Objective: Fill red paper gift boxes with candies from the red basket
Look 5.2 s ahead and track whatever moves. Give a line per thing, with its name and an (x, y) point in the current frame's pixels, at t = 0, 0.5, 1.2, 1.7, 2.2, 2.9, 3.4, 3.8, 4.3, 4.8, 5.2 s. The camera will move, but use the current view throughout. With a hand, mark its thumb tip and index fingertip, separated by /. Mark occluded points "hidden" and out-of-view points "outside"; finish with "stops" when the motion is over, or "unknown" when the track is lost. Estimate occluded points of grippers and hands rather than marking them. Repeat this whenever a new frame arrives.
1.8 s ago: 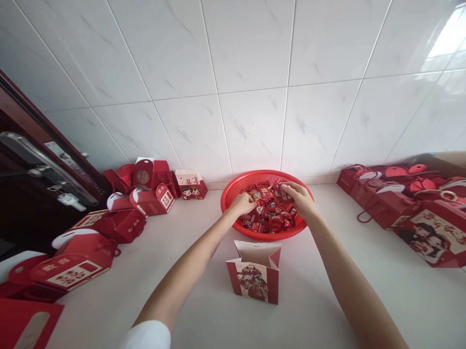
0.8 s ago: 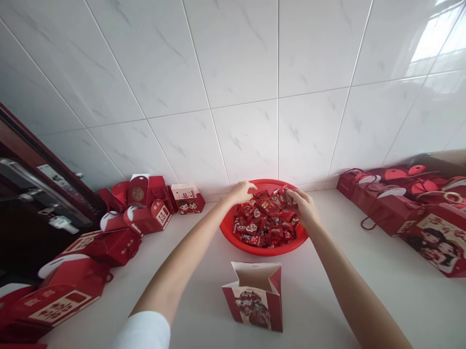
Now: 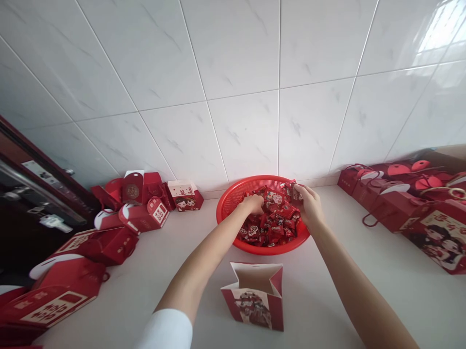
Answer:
red gift box with bride and groom illustration: (254, 300) (254, 300) (254, 300) (254, 300) (254, 300) (254, 300) (254, 300) (258, 305) (264, 299) stops
handful of red wrapped candies: (294, 193) (294, 193) (295, 195) (295, 195) (291, 197) (279, 219) (277, 239) (268, 275) (266, 262) (276, 249) (271, 250)
left hand: (261, 217)/(263, 211) (266, 216)/(272, 194) (265, 218)/(272, 196) (266, 205)/(271, 202) (258, 219)/(267, 203) (254, 211)/(249, 200) (238, 243)/(237, 238) (249, 277)/(253, 265) (257, 281)/(258, 254) stops
right hand: (293, 185)/(293, 187) (292, 185)/(292, 187) (292, 185)/(291, 188) (291, 186)/(290, 188) (287, 187)/(288, 189) (273, 203)/(269, 204) (272, 236)/(266, 227) (262, 281)/(260, 278) (262, 266)/(261, 265) (259, 262)/(258, 241) (255, 260)/(258, 246)

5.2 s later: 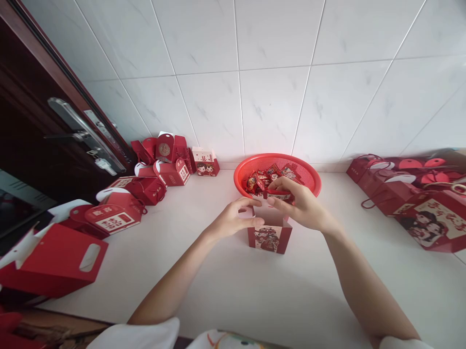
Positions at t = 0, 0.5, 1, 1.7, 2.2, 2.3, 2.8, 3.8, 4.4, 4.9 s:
red gift box with bride and groom illustration: (269, 233) (269, 233) (273, 233) (273, 237) (263, 224) (264, 223) (273, 229) (270, 227) (276, 230) (327, 230)
handful of red wrapped candies: (280, 196) (272, 212) (273, 232) hidden hidden hidden hidden hidden hidden hidden
left hand: (265, 221)/(265, 208) (266, 222)/(264, 206) (266, 234)/(266, 214) (265, 221)/(265, 212) (260, 199)/(253, 177) (260, 198)/(254, 181) (263, 205)/(263, 191) (262, 204)/(263, 198) (265, 206)/(264, 204) (272, 223)/(270, 224)
right hand: (268, 201)/(270, 195) (278, 209)/(267, 212) (290, 219)/(285, 203) (285, 215)/(282, 208) (281, 201)/(278, 197) (281, 200)/(277, 196) (284, 196)/(282, 197) (279, 202)/(278, 202) (281, 202)/(280, 207) (350, 209)/(347, 210)

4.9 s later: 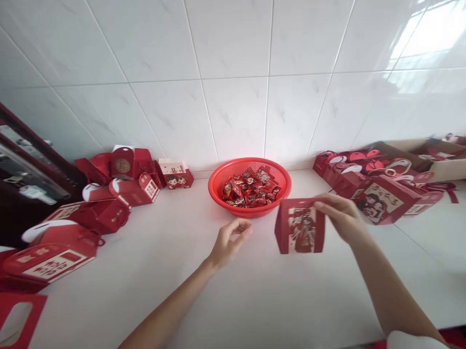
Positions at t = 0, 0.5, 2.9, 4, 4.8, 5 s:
red gift box with bride and groom illustration: (300, 226) (435, 241) hidden hidden hidden hidden
cream and red gift box with cartoon couple: (175, 174) (175, 174) (176, 176) (242, 227) (248, 233) (247, 236)
left hand: (251, 229)/(250, 230) (262, 254)/(252, 267) (178, 162)/(176, 161) (223, 201)/(229, 201) (237, 219)/(241, 222) (236, 215)/(242, 214)
right hand: (316, 203)/(314, 205) outside (263, 258)/(260, 265) (275, 224)/(266, 225) (266, 239)/(262, 222) (278, 224)/(269, 215)

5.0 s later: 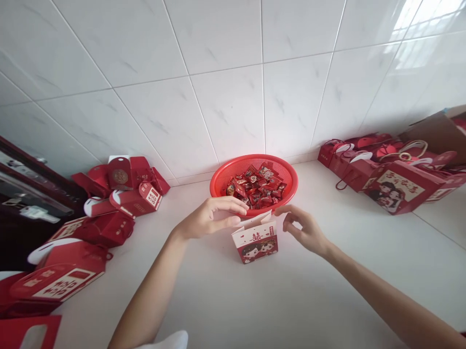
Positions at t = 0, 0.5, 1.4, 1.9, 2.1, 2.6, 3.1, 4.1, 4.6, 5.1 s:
handful of red wrapped candies: hidden hidden (264, 191) (266, 180) (267, 177) (270, 175) (272, 174) (273, 172) stops
left hand: (242, 221)/(248, 219) (244, 199)/(246, 199) (247, 208)/(253, 202) (250, 189)/(252, 182) (247, 186)/(249, 180) (244, 183)/(246, 177) (255, 191)/(257, 190) (245, 197)/(251, 199) (260, 207)/(265, 205) (258, 211)/(264, 211)
right hand: (288, 225)/(277, 216) (262, 190)/(260, 186) (266, 198)/(258, 196) (262, 185)/(259, 180) (262, 183)/(260, 178) (263, 178)/(264, 176) (264, 176)/(267, 175) (265, 174)/(270, 174) (266, 172)/(270, 172) (268, 170)/(270, 169)

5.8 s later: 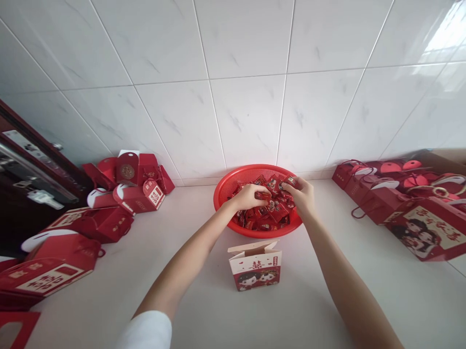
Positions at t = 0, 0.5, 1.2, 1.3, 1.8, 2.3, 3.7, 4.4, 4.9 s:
handful of red wrapped candies: (286, 184) (281, 188) (277, 191) (277, 192) (278, 189) (278, 190) (289, 187) stops
red and gold wrapped candy: (262, 196) (263, 192) (265, 187) (267, 190) (269, 189) (269, 188) hidden hidden hidden
left hand: (269, 203)/(272, 197) (269, 198)/(272, 192) (266, 190)/(270, 188) (266, 194)/(273, 191) (269, 196)/(273, 183) (266, 193)/(272, 185) (258, 203)/(261, 200) (267, 210)/(272, 202) (271, 211)/(277, 201)
right hand: (280, 181)/(284, 182) (274, 185)/(279, 183) (270, 196)/(271, 188) (269, 198)/(269, 190) (270, 191)/(271, 186) (266, 201)/(268, 192) (287, 181)/(287, 177) stops

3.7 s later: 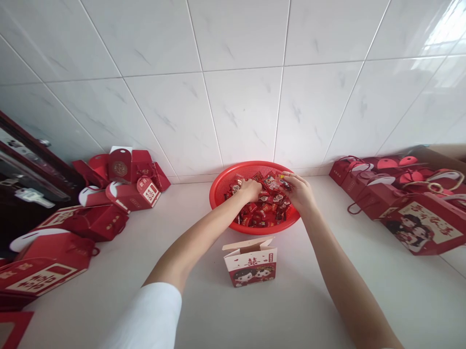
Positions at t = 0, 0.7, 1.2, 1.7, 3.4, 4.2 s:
left hand: (255, 200)/(258, 197) (264, 207)/(269, 199) (268, 208)/(274, 198) (268, 189)/(271, 176) (259, 207)/(263, 199) (263, 195)/(260, 197)

